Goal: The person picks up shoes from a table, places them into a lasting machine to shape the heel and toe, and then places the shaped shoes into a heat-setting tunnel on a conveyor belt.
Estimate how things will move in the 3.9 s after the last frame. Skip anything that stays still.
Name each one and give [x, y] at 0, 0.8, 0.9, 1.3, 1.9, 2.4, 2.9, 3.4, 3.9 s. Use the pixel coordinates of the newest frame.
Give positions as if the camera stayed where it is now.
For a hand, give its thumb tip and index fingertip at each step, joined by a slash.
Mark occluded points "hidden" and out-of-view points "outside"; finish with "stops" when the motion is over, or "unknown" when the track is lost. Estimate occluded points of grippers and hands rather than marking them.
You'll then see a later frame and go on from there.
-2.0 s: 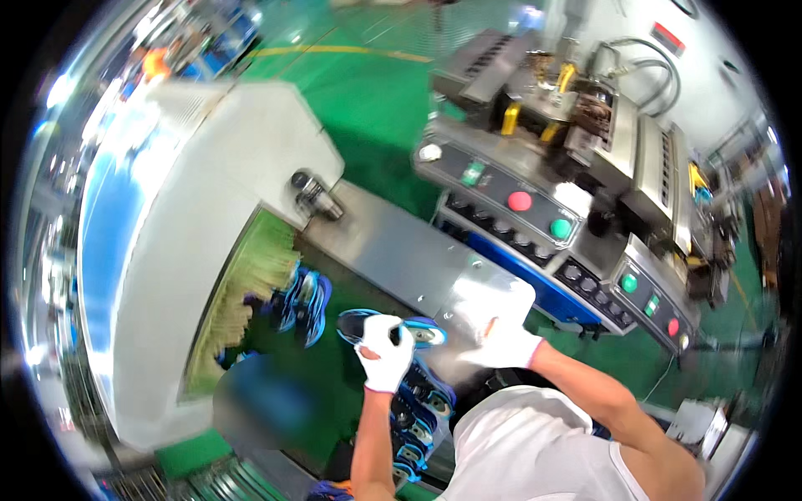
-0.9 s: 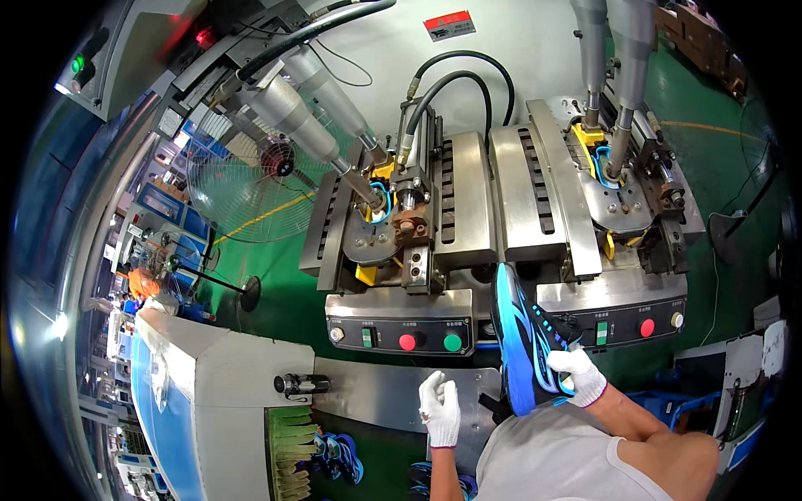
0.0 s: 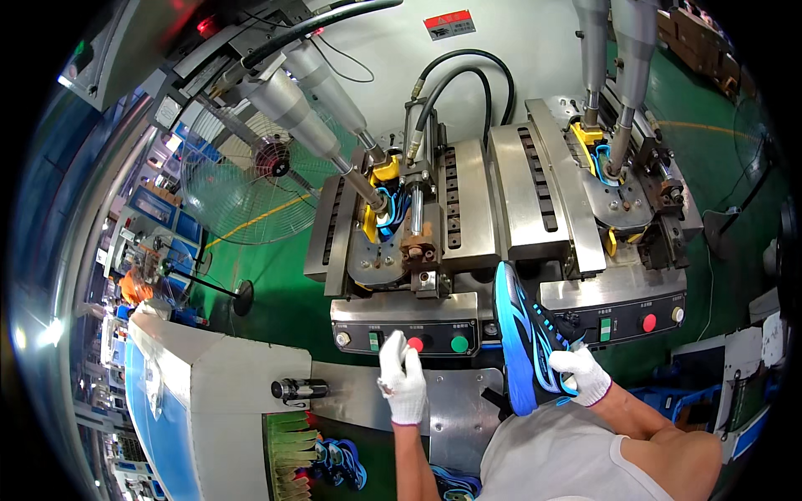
black and blue sneaker: [533, 341] [540, 327] [537, 318] [366, 245] [390, 218] [352, 283] stops
black and blue sneaker: [391, 208] [397, 214] [394, 210] [348, 330] [446, 457] stops
black and blue sneaker: hidden hidden hidden hidden hidden outside outside outside [570, 392]
left hand: [410, 351]/[398, 334] [403, 209]/[382, 202] [395, 203]/[371, 196] [366, 353]/[338, 348] [463, 463]/[449, 477] [463, 455]/[445, 471] outside outside [556, 374]/[560, 348]
right hand: [549, 359]/[535, 339] [553, 349]/[546, 316] [550, 346]/[542, 315] [401, 245]/[404, 240] [400, 212]/[408, 209] [375, 232]/[380, 213] [493, 340]/[470, 310] [441, 490]/[439, 458] [573, 399]/[573, 390]

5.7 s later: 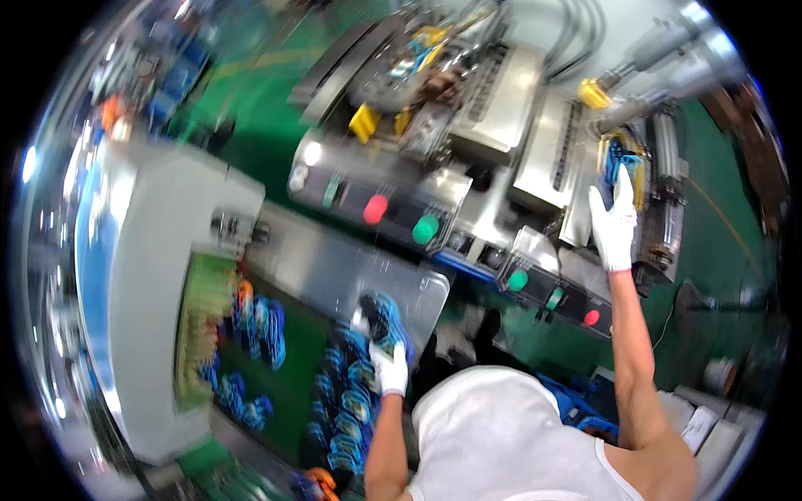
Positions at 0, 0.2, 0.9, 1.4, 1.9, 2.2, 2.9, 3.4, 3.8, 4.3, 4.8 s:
black and blue sneaker: [355, 351] [355, 351] [357, 342] [549, 415] [670, 474] [676, 469] [676, 469] [676, 469] [676, 469] hidden hidden
black and blue sneaker: [388, 328] [390, 330] [396, 327] [563, 440] outside outside outside outside outside hidden hidden
black and blue sneaker: [272, 333] [272, 333] [272, 333] [272, 333] [272, 333] [272, 333] [272, 333] [281, 340] [328, 322] [515, 266] [498, 252]
left hand: [399, 348]/[370, 344] [380, 380]/[357, 370] [378, 358]/[361, 352] [519, 419]/[533, 390] [656, 468]/[675, 452] [634, 469]/[648, 455] [248, 334]/[246, 341] [285, 342]/[279, 337] [368, 325]/[360, 308] [367, 242]/[361, 226] [378, 278]/[373, 266]
right hand: [585, 198]/[614, 173] [508, 290]/[509, 255] [396, 335]/[415, 320] [562, 454]/[574, 450] outside outside [521, 355]/[530, 348] [378, 361]/[387, 337] [368, 347]/[369, 317] [529, 308]/[517, 259] [516, 295]/[504, 264]

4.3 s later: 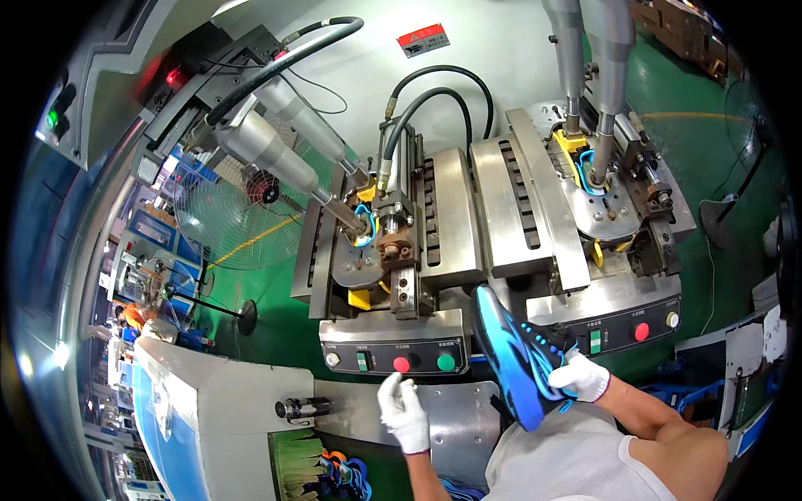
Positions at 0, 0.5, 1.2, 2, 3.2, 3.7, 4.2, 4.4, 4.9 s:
black and blue sneaker: [363, 223] [363, 223] [363, 223] [387, 238] [451, 469] stops
black and blue sneaker: [520, 357] [507, 348] [516, 345] [529, 327] [407, 227] [377, 228] stops
black and blue sneaker: outside outside outside outside outside outside outside outside [414, 493]
left hand: [405, 386]/[395, 376] [430, 405]/[422, 396] [390, 345]/[373, 327] [390, 226]/[369, 221] [463, 464]/[450, 478] outside outside outside [423, 460]/[425, 458]
right hand: [547, 382]/[525, 345] [539, 371]/[521, 349] [535, 376]/[515, 342] [545, 363]/[541, 321] [395, 222]/[401, 222] [459, 348]/[434, 323] [497, 386]/[477, 362] [479, 427]/[463, 401] [450, 493]/[449, 461]

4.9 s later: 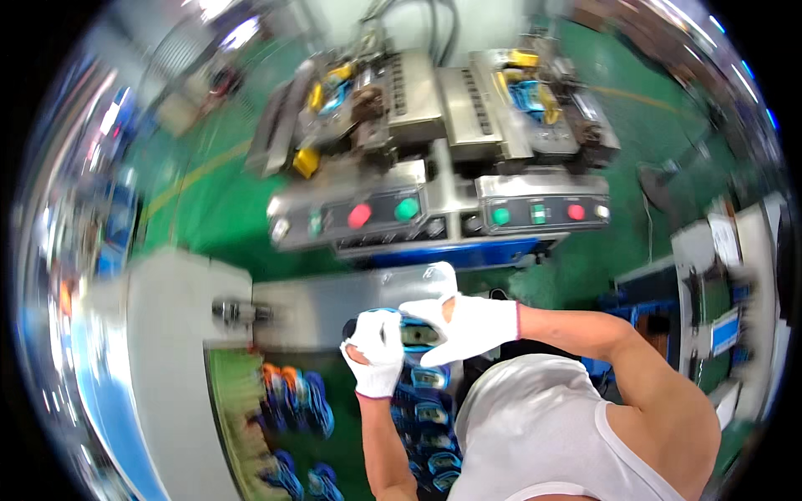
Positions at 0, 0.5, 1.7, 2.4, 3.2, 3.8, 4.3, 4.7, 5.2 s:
black and blue sneaker: [426, 376] [426, 376] [426, 376] [426, 376] [445, 314] [718, 295] [728, 288] hidden hidden
black and blue sneaker: [530, 98] [530, 98] [425, 340] [410, 334] [480, 306] [712, 374] [739, 345] [739, 345] hidden
black and blue sneaker: [399, 333] [591, 213] [527, 107] [535, 76] stops
left hand: [392, 319]/[392, 320] [544, 111]/[529, 95] [423, 342]/[393, 337] [433, 376]/[406, 384] [467, 334]/[434, 334] [697, 312]/[702, 283] [674, 318]/[677, 297] [350, 371]/[341, 379] [324, 401]/[317, 407]
right hand: [431, 357]/[421, 320] [597, 241]/[585, 224] [520, 106]/[524, 108] [491, 248]/[475, 217] [485, 314]/[498, 317] [701, 375]/[702, 388] [715, 326]/[728, 328] [563, 293]/[562, 277] [498, 315]/[495, 293]

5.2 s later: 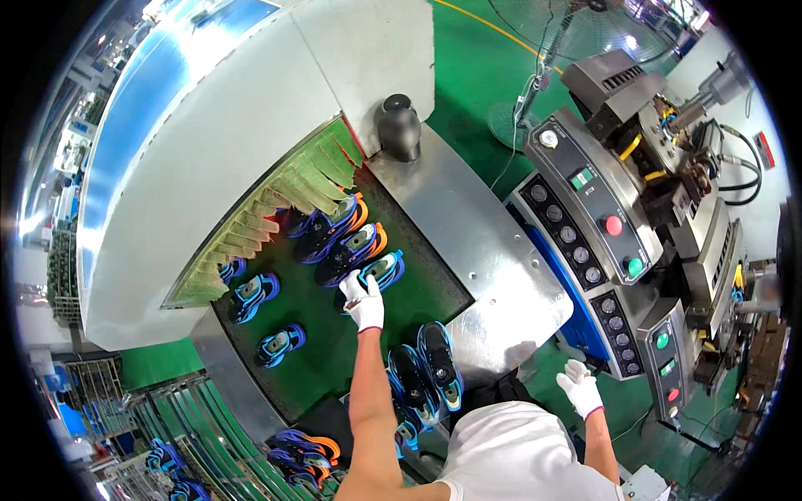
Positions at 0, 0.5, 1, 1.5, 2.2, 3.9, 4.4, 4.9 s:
black and blue sneaker: hidden hidden [739, 174] [739, 174] [739, 174] [468, 337] stops
black and blue sneaker: [372, 278] [528, 302] [678, 338] [681, 316] [692, 315] [634, 141] [643, 142] [643, 142]
left hand: [368, 276]/[355, 272] [559, 326]/[567, 310] [602, 260]/[605, 234] [584, 284]/[586, 258] [648, 190]/[655, 169] [464, 352]/[442, 354] [466, 352]/[428, 349] [278, 353]/[267, 354]
right hand: [558, 378]/[568, 361] [531, 328]/[530, 311] [672, 361]/[666, 336] [668, 342]/[663, 329] [674, 341]/[669, 324] [621, 135]/[621, 136] [624, 162]/[638, 146] [606, 289]/[620, 257]

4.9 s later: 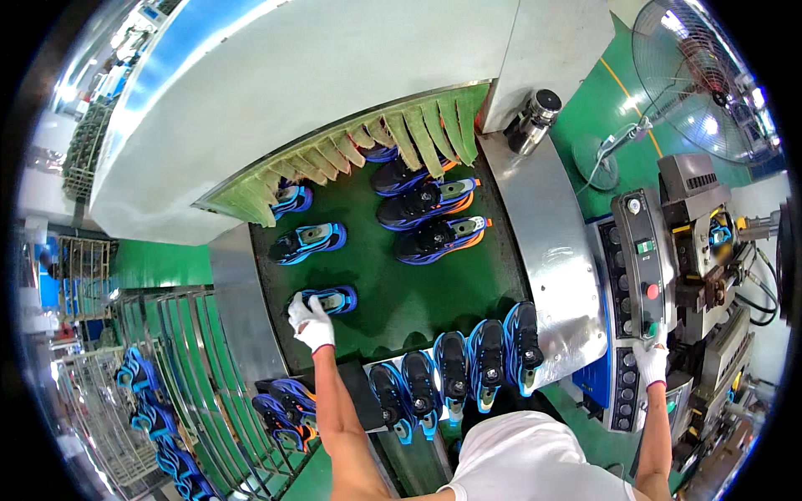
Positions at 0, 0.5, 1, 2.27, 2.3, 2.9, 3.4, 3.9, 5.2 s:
black and blue sneaker: [524, 347] [524, 347] [524, 347] [524, 347] [524, 347] [524, 347] [522, 330] [599, 412] hidden
black and blue sneaker: [725, 395] [725, 395] [725, 395] [626, 389] [613, 384] [564, 336] [556, 328] [586, 443] outside
black and blue sneaker: [323, 302] [510, 333] [676, 457] [702, 368] [702, 369] [720, 393] stops
left hand: [312, 299]/[298, 296] [483, 324]/[479, 319] [712, 418]/[728, 411] [605, 385]/[610, 351] [590, 380]/[594, 348] [558, 364]/[541, 338] [525, 355]/[509, 329] [572, 427]/[590, 398] [565, 366]/[558, 353]
right hand: [639, 343]/[661, 320] [527, 368]/[547, 336] [659, 456]/[656, 444] [706, 368]/[703, 370] [706, 366]/[703, 367] [646, 384]/[668, 371] [541, 350]/[557, 340] [580, 449]/[560, 453] [576, 466]/[583, 462]

